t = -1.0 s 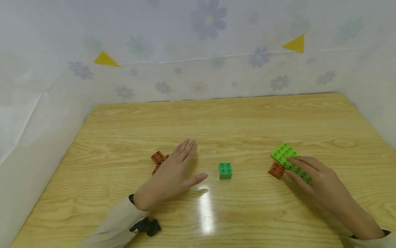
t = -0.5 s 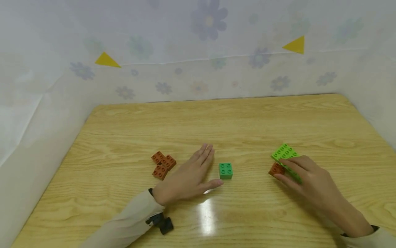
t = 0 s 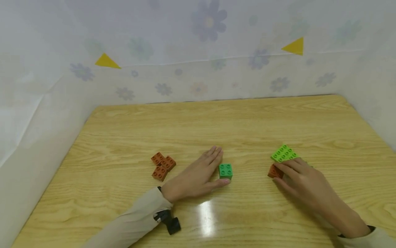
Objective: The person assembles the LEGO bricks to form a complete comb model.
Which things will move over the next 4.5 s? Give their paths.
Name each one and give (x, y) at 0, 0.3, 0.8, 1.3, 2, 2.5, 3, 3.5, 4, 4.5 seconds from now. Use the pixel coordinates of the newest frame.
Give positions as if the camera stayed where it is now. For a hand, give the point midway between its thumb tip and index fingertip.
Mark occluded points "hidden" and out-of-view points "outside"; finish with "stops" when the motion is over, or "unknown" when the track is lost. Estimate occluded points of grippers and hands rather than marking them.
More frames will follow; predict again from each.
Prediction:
dark green square brick: (225, 172) (225, 172) (225, 172) (226, 173) (225, 173) (225, 176) (225, 178) stops
brown square brick: (275, 172) (274, 172) (269, 171) (254, 168) (237, 171) (230, 171) stops
right hand: (277, 172) (275, 172) (270, 171) (256, 169) (239, 172) (232, 172) (231, 174) (229, 175) (230, 172) (230, 171)

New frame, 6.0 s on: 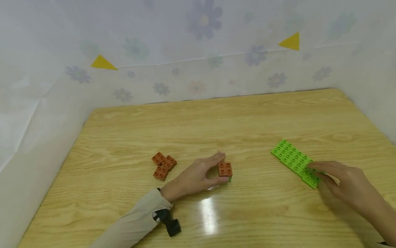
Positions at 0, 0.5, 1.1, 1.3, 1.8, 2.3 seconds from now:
lime green 2x4 plate: (313, 176) (313, 179) (308, 184) (309, 184) (287, 177) (268, 170)
right hand: (316, 173) (317, 182) (305, 187) (305, 188) (290, 180) (271, 172)

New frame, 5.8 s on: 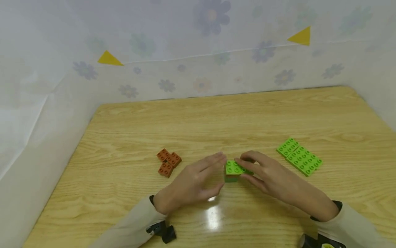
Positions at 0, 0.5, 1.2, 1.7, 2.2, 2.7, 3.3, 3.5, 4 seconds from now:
dark green square brick: (231, 179) (231, 179) (231, 179) (231, 179) (230, 180) (233, 185) (236, 202) (238, 206) hidden
brown square brick: (231, 176) (231, 176) hidden hidden (230, 177) (232, 177) (234, 186) (237, 191) hidden
lime green 2x4 plate: (239, 167) (239, 168) (237, 167) (237, 167) (237, 169) (238, 168) (241, 179) (240, 182) (237, 175)
left hand: (227, 172) (229, 179) (229, 178) (230, 179) (218, 171) (187, 165) (229, 181) (239, 182) (237, 178)
right hand: (239, 169) (243, 170) (247, 173) (248, 174) (248, 174) (249, 175) (246, 200) (246, 201) (247, 185)

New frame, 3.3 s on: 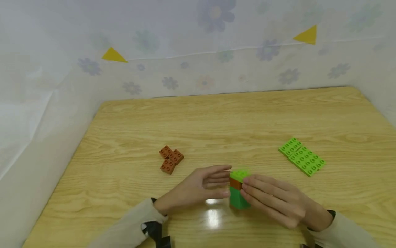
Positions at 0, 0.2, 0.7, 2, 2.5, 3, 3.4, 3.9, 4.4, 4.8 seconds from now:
dark green square brick: (238, 199) (240, 204) hidden (232, 184) (233, 184) (231, 183) (230, 181) stops
brown square brick: (236, 184) (238, 189) hidden (233, 181) (233, 181) (232, 180) (230, 178) (228, 177) hidden hidden
lime green 2x4 plate: (243, 176) (242, 180) (239, 173) (240, 173) (240, 173) (239, 172) stops
brown square brick: (168, 167) (168, 167) (168, 167) (168, 167) (168, 166) (179, 163) (194, 163) (210, 163) (226, 165) (227, 166)
left hand: (231, 179) (241, 181) (239, 176) (172, 161) (172, 166) (182, 163) (197, 163) (213, 164) (227, 167) (228, 169)
right hand: (248, 197) (248, 199) (250, 183) (251, 179) (250, 180) (249, 178) (247, 177) stops

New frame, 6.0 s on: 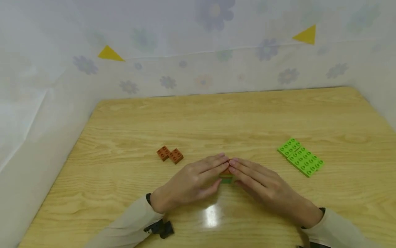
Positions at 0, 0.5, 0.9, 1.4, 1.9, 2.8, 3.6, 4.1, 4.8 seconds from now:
lime green 2x4 plate: (300, 164) (300, 164) (300, 164) (298, 166) (296, 167) (282, 163) (267, 160) (259, 160) (252, 160)
left hand: (226, 173) (224, 168) (228, 162) (228, 162) (228, 164) (227, 167) stops
right hand: (236, 178) (235, 177) (234, 180) (279, 161) (297, 169) (287, 165) (271, 163) (264, 164) (257, 164)

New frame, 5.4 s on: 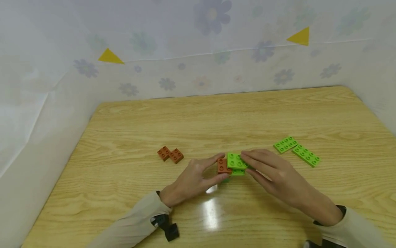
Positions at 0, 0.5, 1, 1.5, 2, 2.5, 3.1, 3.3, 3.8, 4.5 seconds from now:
lime green 2x4 plate: (240, 161) (233, 164) stops
left hand: (228, 165) (229, 165) (230, 166) (230, 165) (228, 172) (223, 171) (223, 170) (224, 171) (220, 167) (172, 151)
right hand: (245, 165) (237, 166) (237, 168) (237, 167) (236, 166) (237, 166) (240, 166) stops

